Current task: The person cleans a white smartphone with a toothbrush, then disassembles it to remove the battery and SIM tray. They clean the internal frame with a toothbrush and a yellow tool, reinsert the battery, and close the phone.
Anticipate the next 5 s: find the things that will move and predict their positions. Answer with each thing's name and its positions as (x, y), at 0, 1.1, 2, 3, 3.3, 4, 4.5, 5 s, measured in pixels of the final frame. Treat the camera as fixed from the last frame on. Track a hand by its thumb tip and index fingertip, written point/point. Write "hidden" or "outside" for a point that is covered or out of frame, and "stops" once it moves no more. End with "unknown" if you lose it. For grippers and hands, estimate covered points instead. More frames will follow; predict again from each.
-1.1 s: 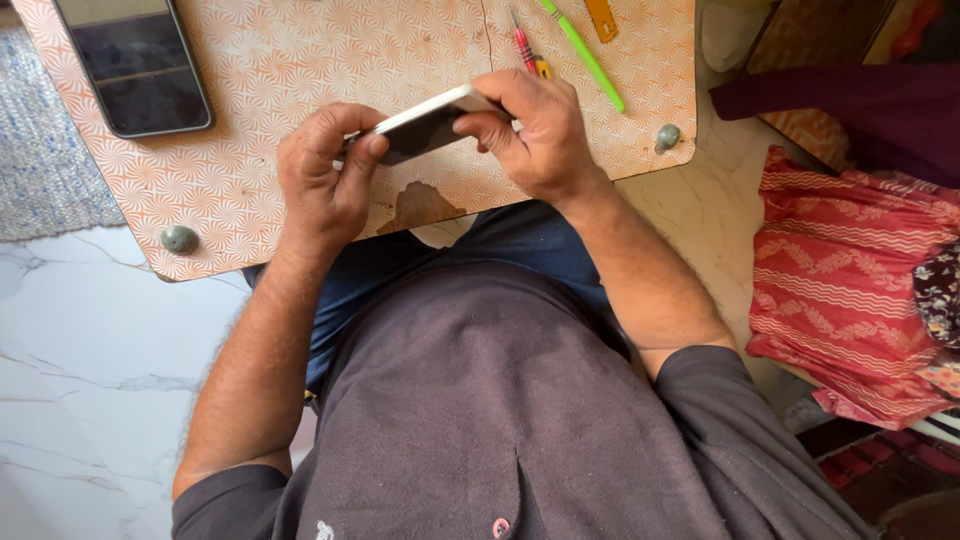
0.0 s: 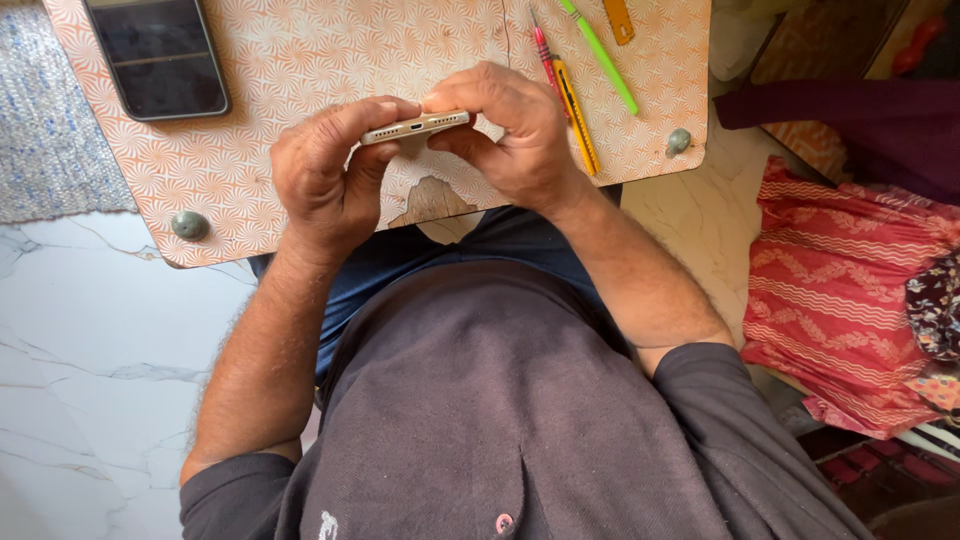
white smartphone: (415, 129) (382, 121) (396, 118) (409, 123) (377, 113) (345, 100) (408, 119) (431, 116)
left hand: (409, 133)/(398, 108) (357, 135)/(332, 124) (353, 135)/(342, 126) (404, 119)/(395, 104) (316, 93)/(329, 80) (266, 68)/(295, 57) (366, 96)/(365, 67) (399, 136)/(358, 45)
right hand: (424, 147)/(431, 104) (418, 117)/(429, 95) (435, 110)/(440, 90) (416, 137)/(430, 101) (399, 138)/(409, 113) (374, 145)/(400, 133) (400, 124)/(415, 81) (446, 72)/(410, 73)

